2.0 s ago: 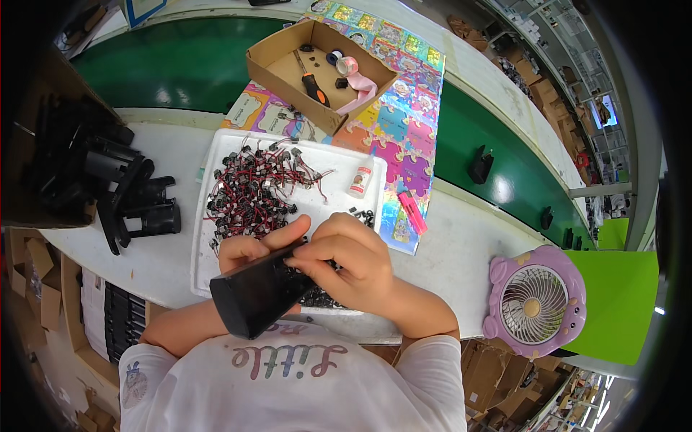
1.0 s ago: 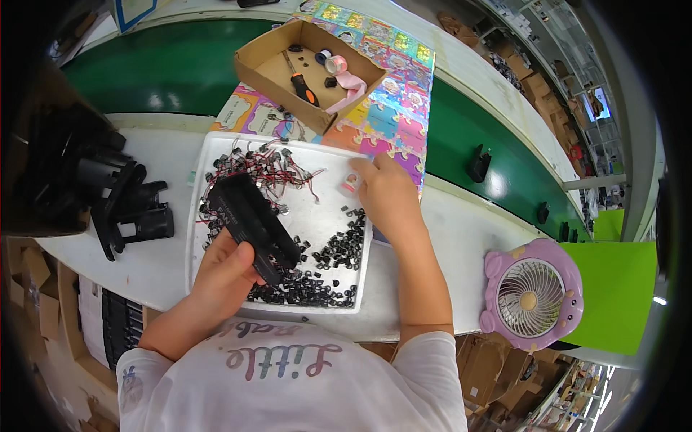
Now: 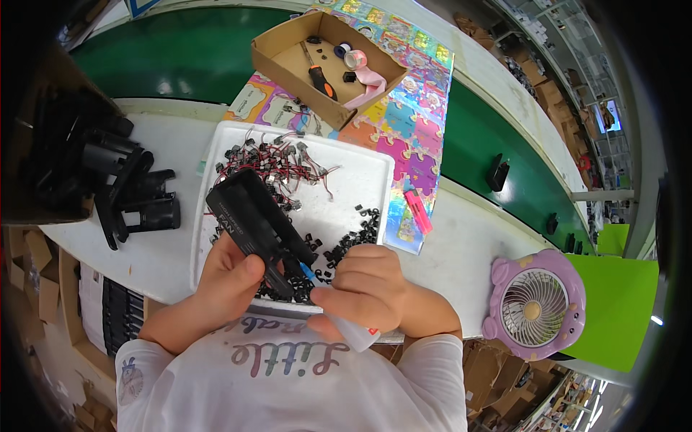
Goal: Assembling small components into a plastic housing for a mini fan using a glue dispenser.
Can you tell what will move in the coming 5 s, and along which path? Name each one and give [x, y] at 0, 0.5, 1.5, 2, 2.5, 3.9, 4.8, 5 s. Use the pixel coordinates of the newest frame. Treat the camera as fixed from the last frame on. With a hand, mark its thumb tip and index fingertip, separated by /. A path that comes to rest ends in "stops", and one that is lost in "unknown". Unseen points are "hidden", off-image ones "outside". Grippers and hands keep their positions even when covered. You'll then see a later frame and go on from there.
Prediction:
black plastic fan housing: [259, 230] [260, 233] [239, 221] [265, 242] [279, 250] [291, 263] stops
white glue bottle with blue tip: [344, 318] [340, 315] [376, 169] stops
left hand: [250, 263]/[267, 227] [252, 270]/[265, 231] [259, 270]/[227, 190] [254, 252]/[263, 199] [280, 265]/[283, 213] [305, 302]/[283, 236] [305, 294]/[279, 231] [306, 295]/[281, 238]
right hand: [309, 313]/[319, 292] [304, 309]/[314, 288] [318, 212]/[316, 198] [324, 244]/[315, 234] [310, 236]/[316, 226] [308, 252]/[317, 240] [303, 251]/[309, 237] [304, 254]/[313, 243]

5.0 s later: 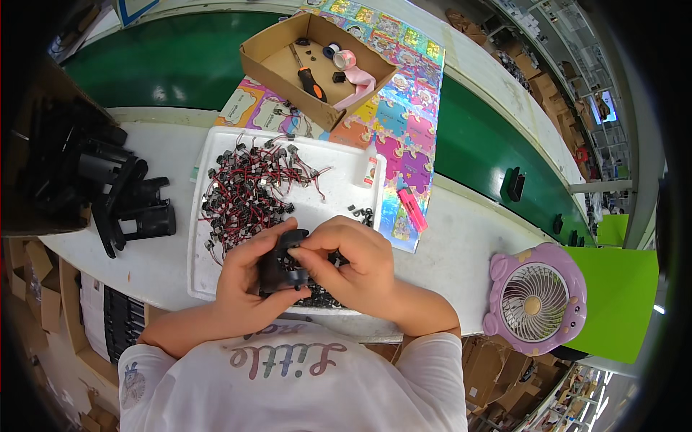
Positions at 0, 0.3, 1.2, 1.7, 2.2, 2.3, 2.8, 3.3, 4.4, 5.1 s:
white glue bottle with blue tip: [369, 168] [369, 168] [367, 176] [366, 179] [342, 304] [342, 304] [343, 305] [338, 305] [357, 167] [357, 167]
left hand: [302, 297]/[274, 241] [303, 298]/[278, 239] [277, 266]/[282, 225] [269, 265]/[278, 223] [271, 280]/[277, 228] [271, 284]/[279, 231] [276, 290]/[278, 232] [279, 291]/[275, 227] [258, 254]/[275, 223] [259, 252]/[275, 224]
right hand: [297, 256]/[306, 245] [296, 250]/[309, 232] [375, 175]/[366, 156] [360, 177]/[359, 162] [303, 309]/[316, 278] [304, 306]/[316, 277] [307, 300]/[319, 274] [304, 305]/[312, 278] [352, 210]/[354, 205] [318, 214]/[312, 202]

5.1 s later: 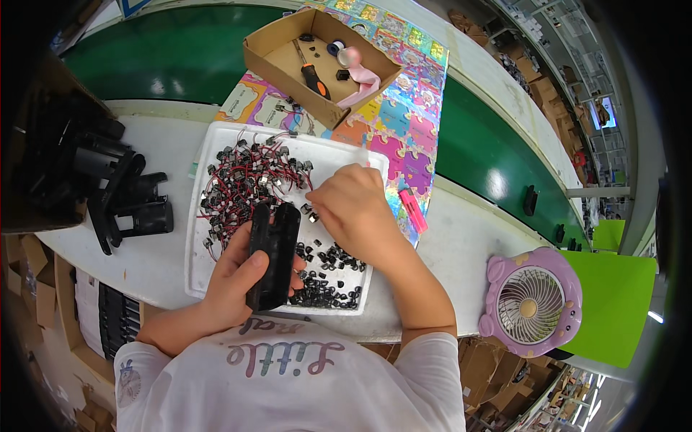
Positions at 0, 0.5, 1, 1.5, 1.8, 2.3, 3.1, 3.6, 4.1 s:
black plastic fan housing: [274, 255] [274, 255] [275, 255] [264, 247] [262, 247] [268, 253] [282, 264] [285, 269] [285, 269]
small connector with red and black wires: [309, 210] [304, 219] [298, 230] [292, 242] [293, 249] [299, 227] [296, 236] stops
left hand: [260, 252]/[276, 223] [262, 251]/[277, 227] [264, 251]/[277, 227] [252, 236]/[267, 216] [244, 237]/[265, 217] [250, 245]/[271, 218] [256, 234]/[292, 232] [272, 239]/[306, 244] [271, 239]/[305, 245]
right hand: [319, 213]/[314, 201] [311, 219]/[308, 207] [310, 221]/[309, 210] [299, 242]/[299, 239] [303, 259]/[291, 243] [314, 240]/[310, 231] [309, 248]/[322, 252] [303, 247]/[317, 251] [303, 247]/[318, 251]

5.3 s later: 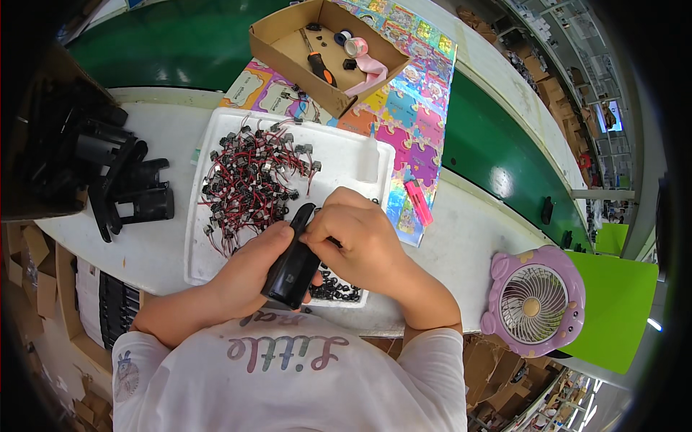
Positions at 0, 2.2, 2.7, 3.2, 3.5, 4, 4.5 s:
black plastic fan housing: [294, 260] [469, 135] [466, 133] [464, 129] [463, 127] [464, 143] [465, 135]
small connector with red and black wires: [306, 230] [481, 133] hidden hidden hidden hidden hidden
left hand: [284, 221]/[310, 244] [471, 196]/[449, 258] [450, 185]/[441, 215] [443, 166]/[433, 183] [462, 165]/[473, 200] [446, 219]/[443, 379] [238, 238]/[232, 246]
right hand: [312, 237]/[320, 239] [454, 165]/[459, 160] [456, 167]/[462, 161] [461, 168]/[461, 161] [461, 167]/[458, 155] [464, 175]/[474, 154] [472, 154]/[487, 147]

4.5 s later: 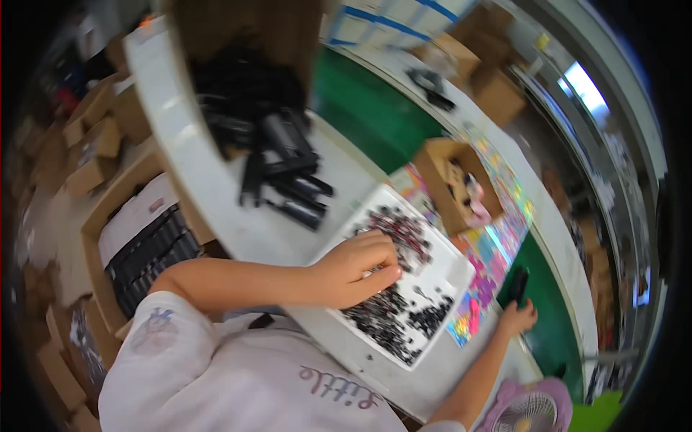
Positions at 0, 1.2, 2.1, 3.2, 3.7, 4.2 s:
black plastic fan housing: [518, 286] [530, 304] stops
left hand: [395, 271]/[383, 275] [331, 224]/[334, 213] [332, 224]/[336, 211] [456, 222]/[483, 229] [459, 308]/[474, 303] [436, 331]/[452, 332]
right hand: [516, 304]/[529, 301] [479, 388]/[488, 387] [475, 397]/[481, 393] [446, 407]/[450, 404] unknown

